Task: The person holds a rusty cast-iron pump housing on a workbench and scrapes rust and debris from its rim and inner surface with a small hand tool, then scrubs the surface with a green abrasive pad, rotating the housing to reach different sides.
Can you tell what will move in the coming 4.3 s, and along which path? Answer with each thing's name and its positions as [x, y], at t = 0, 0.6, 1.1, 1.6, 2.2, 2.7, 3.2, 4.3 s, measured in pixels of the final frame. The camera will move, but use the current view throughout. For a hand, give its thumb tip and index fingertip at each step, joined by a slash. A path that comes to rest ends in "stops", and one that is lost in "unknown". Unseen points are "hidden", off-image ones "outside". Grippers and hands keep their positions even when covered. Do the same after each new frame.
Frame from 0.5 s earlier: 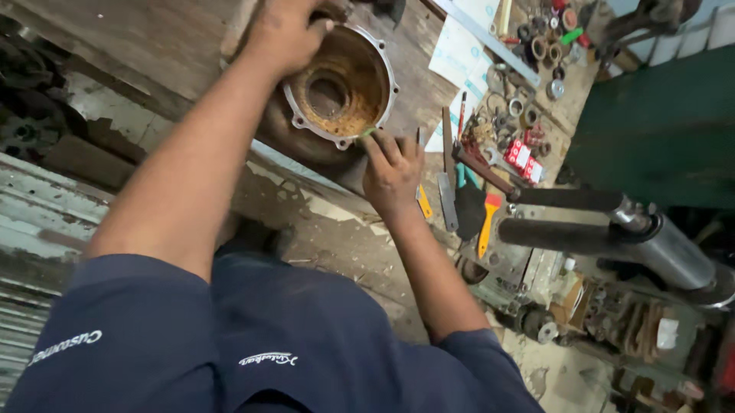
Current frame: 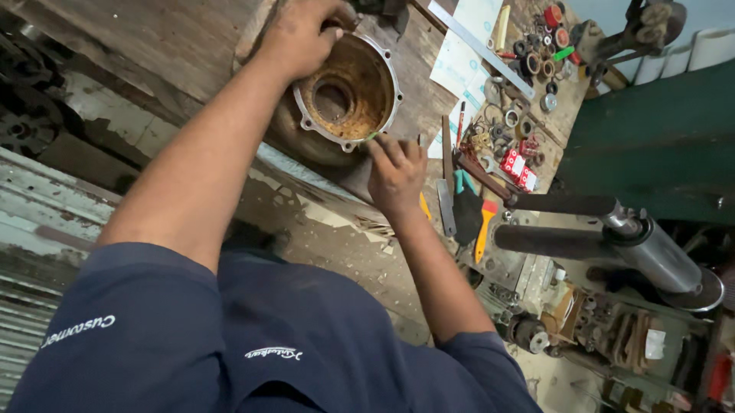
green abrasive pad: [372, 138] [411, 138] [385, 134] [352, 143] [389, 147] [391, 147] [386, 151] [375, 150]
left hand: [340, 33]/[346, 18] [344, 32]/[349, 15] [341, 32]/[343, 13] [334, 28]/[341, 11] [311, 49]/[314, 11] [329, 72]/[331, 49] [328, 77]/[330, 58] [324, 79]/[327, 59]
right hand: [371, 159]/[360, 140] [408, 149]/[402, 139] [384, 155]/[376, 137] [360, 175]/[358, 148] [383, 160]/[387, 144] [377, 140]/[388, 134] [376, 148]/[407, 140] [372, 137]/[410, 136]

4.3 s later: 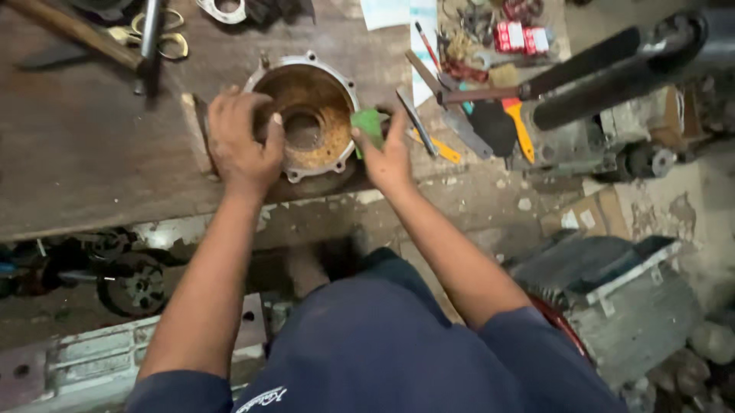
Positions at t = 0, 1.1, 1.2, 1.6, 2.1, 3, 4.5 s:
green abrasive pad: [366, 127] [362, 101] [368, 78] [363, 121] [359, 122] [356, 110] [362, 132]
right hand: [356, 118]/[388, 91] [355, 102]/[373, 76] [362, 84]/[378, 63] [360, 119]/[369, 109] [354, 115]/[374, 107] [357, 117]/[374, 100] [358, 129]/[370, 112]

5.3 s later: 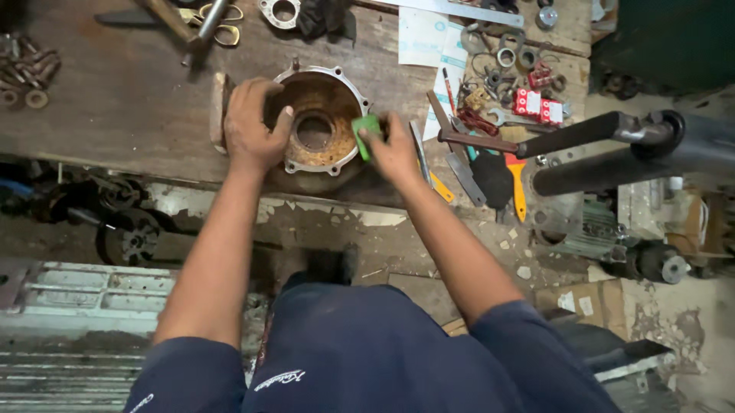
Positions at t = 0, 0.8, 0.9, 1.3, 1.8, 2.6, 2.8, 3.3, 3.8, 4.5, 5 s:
green abrasive pad: [366, 133] [362, 127] [358, 148] [363, 127] [363, 108] [356, 112] [344, 77] hidden hidden [348, 145] [355, 180]
left hand: [289, 109]/[277, 88] [283, 110]/[270, 88] [282, 111]/[271, 90] [280, 112]/[270, 90] [281, 110]/[269, 88] [280, 115]/[270, 91] [281, 115]/[270, 93] [279, 117]/[270, 96] [277, 116]/[268, 94] [289, 105]/[272, 75] [311, 90]/[285, 61]
right hand: [361, 132]/[376, 122] [357, 136]/[380, 111] [356, 136]/[377, 111] [359, 138]/[381, 112] [359, 108]/[381, 88] [351, 104]/[369, 79] [346, 87]/[362, 60] [335, 84]/[342, 83] [340, 56]/[341, 50] [353, 172]/[344, 153] [368, 187]/[351, 164]

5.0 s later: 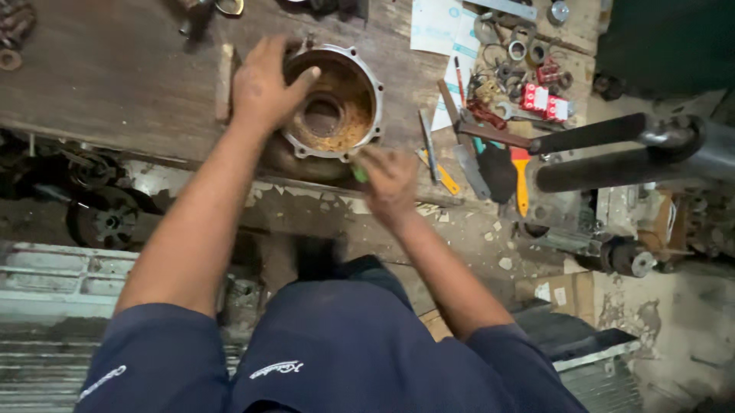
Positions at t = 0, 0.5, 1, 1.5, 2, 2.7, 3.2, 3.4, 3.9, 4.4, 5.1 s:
green abrasive pad: [359, 168] [372, 172] [367, 162] [382, 150] [358, 165] [379, 147] [351, 162] [355, 157] hidden hidden [368, 138]
left hand: [318, 71]/[292, 37] [324, 72]/[301, 42] [326, 74]/[306, 46] [327, 73]/[306, 44] [324, 73]/[305, 45] [320, 73]/[300, 45] [320, 66]/[298, 29] [326, 66]/[299, 21] [243, 47]/[240, 11] [250, 106]/[204, 81] [319, 98]/[283, 18]
right hand: [372, 175]/[358, 151] [382, 172]/[371, 151] [381, 172]/[368, 153] [382, 166]/[371, 151] [379, 164]/[364, 150] [379, 166]/[365, 147] [368, 164]/[355, 149] [382, 161]/[368, 146] [390, 109]/[395, 99] [401, 109]/[402, 92] [376, 160]/[364, 140]

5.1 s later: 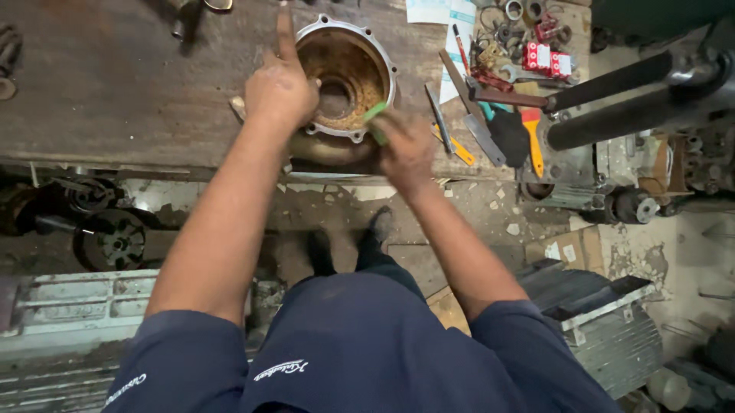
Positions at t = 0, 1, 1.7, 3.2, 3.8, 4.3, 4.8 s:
green abrasive pad: [376, 119] [394, 120] [388, 124] [379, 120] [374, 132] [374, 125] [453, 146]
left hand: [318, 85]/[272, 6] [312, 87]/[269, 24] [315, 87]/[272, 24] [305, 87]/[262, 27] [302, 84]/[257, 24] [303, 84]/[257, 19] [308, 83]/[257, 3]
right hand: [385, 140]/[371, 122] [389, 139]/[385, 123] [384, 147]/[374, 130] [376, 145]/[365, 130] [376, 144]/[368, 132] [379, 143]/[366, 129] [462, 143]/[456, 122]

